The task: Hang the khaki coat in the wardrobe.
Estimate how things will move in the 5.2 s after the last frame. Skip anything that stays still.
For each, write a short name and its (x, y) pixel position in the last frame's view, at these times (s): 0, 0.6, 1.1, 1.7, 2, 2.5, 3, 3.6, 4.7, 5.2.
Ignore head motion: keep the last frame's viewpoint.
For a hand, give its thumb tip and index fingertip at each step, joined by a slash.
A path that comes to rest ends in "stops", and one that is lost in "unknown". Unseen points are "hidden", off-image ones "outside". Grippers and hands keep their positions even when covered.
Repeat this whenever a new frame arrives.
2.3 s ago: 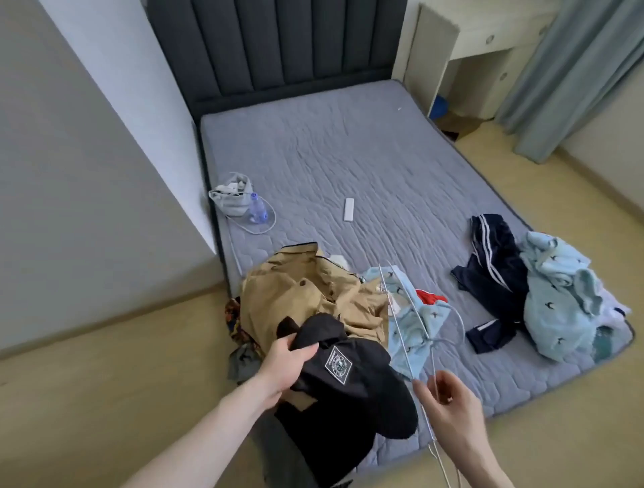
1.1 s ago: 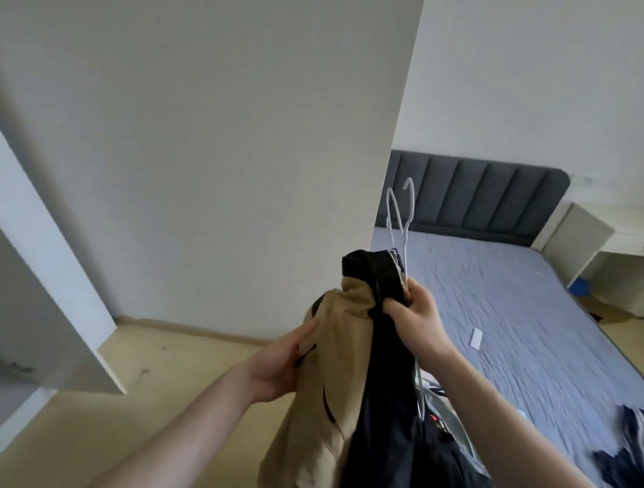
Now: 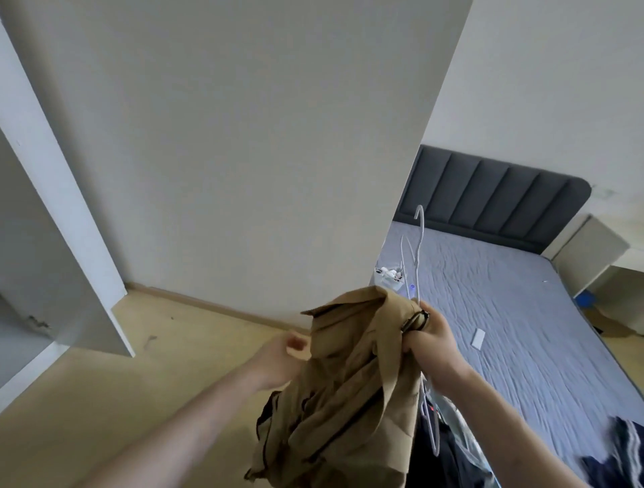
khaki and black coat: (347, 392) (366, 403) (296, 377) (288, 412) (311, 436) (315, 412) (263, 357) (204, 379) (313, 393) (339, 352)
white wire hanger: (417, 302) (488, 354) (425, 347) (357, 314) (372, 317) (442, 342) (398, 328) (355, 356) (343, 340) (417, 303)
left hand: (314, 368)/(310, 345) (316, 321)/(313, 332) (369, 303)/(348, 307) (278, 403)/(261, 384) (237, 442)/(231, 447) (240, 296)/(236, 315) (242, 222)/(246, 249) (255, 249)/(240, 261) (313, 312)/(311, 303) (350, 267)/(359, 241)
right hand: (404, 347)/(392, 312) (476, 392)/(482, 378) (371, 359)/(404, 326) (351, 335)/(351, 318) (377, 348)/(377, 332) (447, 369)/(447, 356) (392, 318)/(405, 349) (379, 334)/(364, 346) (378, 304)/(368, 335) (419, 288)/(413, 333)

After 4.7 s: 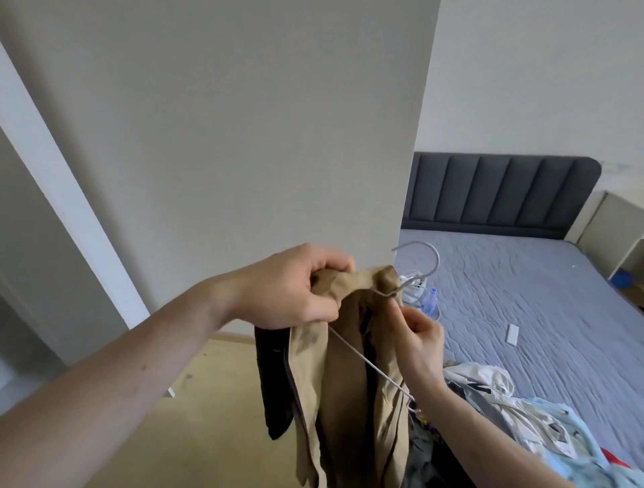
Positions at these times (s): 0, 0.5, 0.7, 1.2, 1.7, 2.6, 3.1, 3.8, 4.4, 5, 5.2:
khaki and black coat: (342, 382) (360, 345) (349, 341) (314, 346) (296, 334) (286, 320) (320, 315) (308, 313) (249, 330) (33, 360) outside
white wire hanger: (364, 337) (422, 292) (421, 305) (383, 283) (368, 274) (298, 218) (326, 206) (301, 213) (198, 234) outside outside
left hand: (330, 308)/(326, 298) (358, 268)/(362, 244) (366, 259)/(356, 251) (328, 230)/(312, 239) (304, 214)/(289, 226) (253, 218)/(246, 234) (278, 206)/(266, 229) (245, 221)/(235, 238) (189, 274)/(181, 287) outside outside
right hand: (390, 299)/(386, 329) (423, 279)/(424, 320) (428, 277)/(421, 313) (469, 360)/(463, 347) (346, 352)/(352, 341) (331, 257)/(339, 271) (327, 318)/(327, 303) (365, 248)/(387, 259) (280, 275)/(287, 287) (96, 296)/(80, 304) (36, 301)/(15, 308)

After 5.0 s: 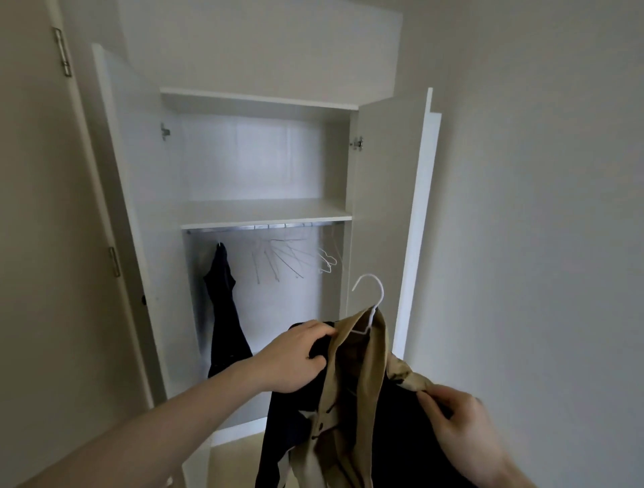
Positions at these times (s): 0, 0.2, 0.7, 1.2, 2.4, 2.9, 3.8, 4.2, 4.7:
khaki and black coat: (352, 418) (323, 390) (299, 326) (289, 297) (250, 292) (243, 286) (241, 291) (237, 295) (236, 298)
white wire hanger: (366, 330) (340, 304) (312, 257) (285, 246) (248, 238) hidden hidden hidden hidden
left hand: (323, 354)/(341, 333) (305, 338)/(320, 318) (290, 290)/(299, 277) (250, 253)/(256, 246) (218, 218)/(210, 218) (223, 216)/(214, 212) stops
right hand: (417, 398)/(406, 401) (375, 360)/(364, 359) (331, 297)/(322, 297) (308, 278)/(300, 272) (257, 267)/(253, 270) (246, 256)/(244, 259) (236, 256)/(233, 258) (231, 257)/(233, 263) (237, 270)/(237, 273)

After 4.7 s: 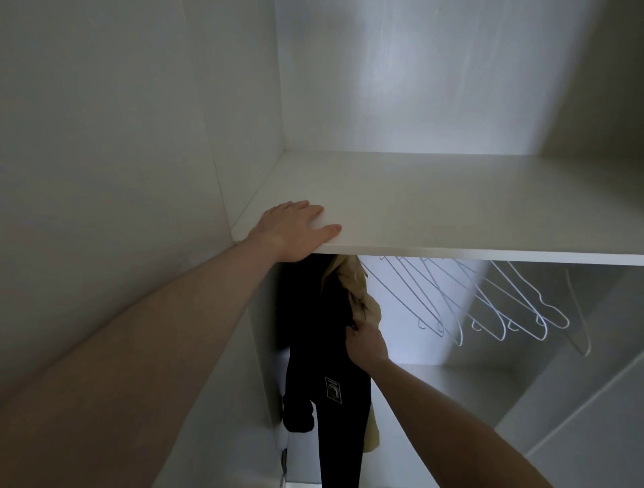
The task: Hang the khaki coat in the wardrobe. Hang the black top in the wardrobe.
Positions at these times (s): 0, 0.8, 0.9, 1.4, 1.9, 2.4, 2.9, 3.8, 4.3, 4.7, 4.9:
khaki and black coat: (342, 367) (359, 356) (359, 356) (359, 356) (359, 356) (359, 356) (359, 356) hidden hidden hidden hidden
white wire hanger: hidden (414, 299) (414, 299) (404, 303) (412, 316) (456, 385) outside hidden hidden hidden hidden
left hand: (337, 225)/(319, 205) (338, 228)/(319, 205) (339, 228)/(318, 205) (339, 224)/(317, 205) (341, 223)/(317, 206) (348, 237)/(351, 237) outside unknown
right hand: (352, 327)/(351, 327) (411, 311)/(427, 291) (411, 309)/(425, 292) (411, 310)/(401, 309) (422, 338)/(416, 341) (515, 477)/outside unknown

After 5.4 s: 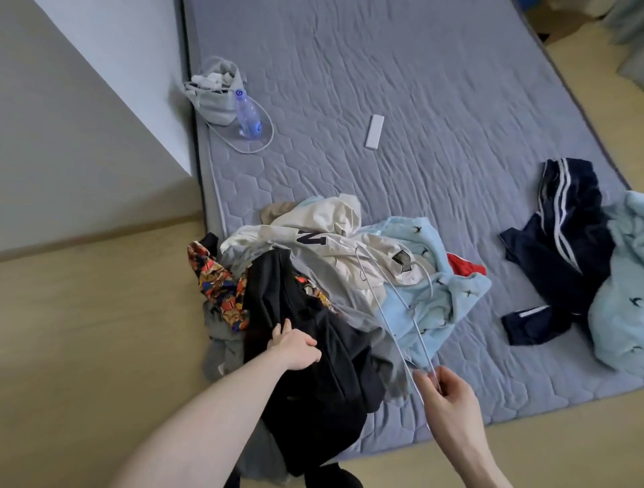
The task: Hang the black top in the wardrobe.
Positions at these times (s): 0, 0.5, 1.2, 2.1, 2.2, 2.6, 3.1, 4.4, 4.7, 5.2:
white wire hanger: (401, 317) (394, 341) outside hidden hidden hidden hidden hidden hidden hidden
black top with patterned sleeves: (307, 367) (306, 379) outside hidden hidden hidden hidden outside hidden hidden
left hand: (318, 356)/(318, 340) (302, 360)/(294, 349) outside unknown
right hand: (418, 375)/(446, 396) (411, 417)/(450, 439) outside unknown

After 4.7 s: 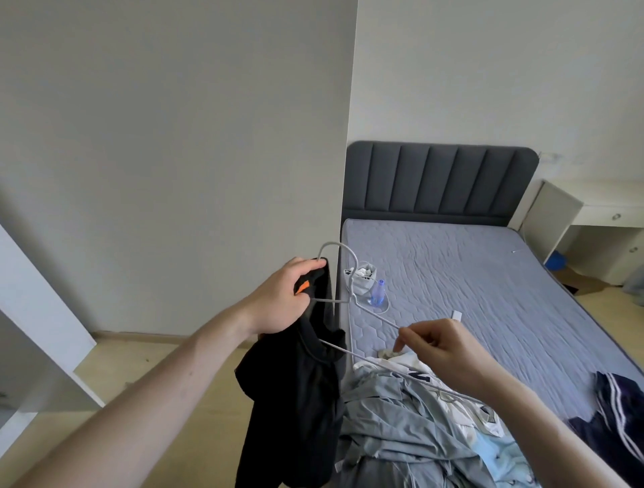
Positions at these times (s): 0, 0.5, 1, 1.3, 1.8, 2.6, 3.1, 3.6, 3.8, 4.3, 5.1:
white wire hanger: (352, 324) (364, 312) (359, 273) (365, 261) (342, 242) (361, 275) (355, 277) (360, 274) (355, 261) (304, 262) outside
black top with patterned sleeves: (292, 392) (332, 372) (306, 357) (305, 350) (317, 350) (379, 370) (339, 371) (356, 363) (362, 357) (331, 366) (41, 377)
left hand: (298, 293)/(324, 262) (331, 280)/(341, 273) (325, 239)/(327, 242) (330, 228)/(336, 230) (300, 234)/(305, 236) (327, 284)/(329, 289) (321, 284)/(328, 284) (328, 279)/(334, 281) (325, 272)/(332, 274) (277, 275)/(281, 271) outside
right hand: (400, 329)/(399, 356) (406, 323)/(411, 358) (399, 339)/(396, 336) (362, 340)/(364, 304) (414, 348)/(416, 350) (415, 263)/(397, 255) (403, 333)/(383, 303) (411, 289)/(391, 289) (379, 274)/(369, 283) (322, 278)/(323, 293) (9, 300)/(2, 316)

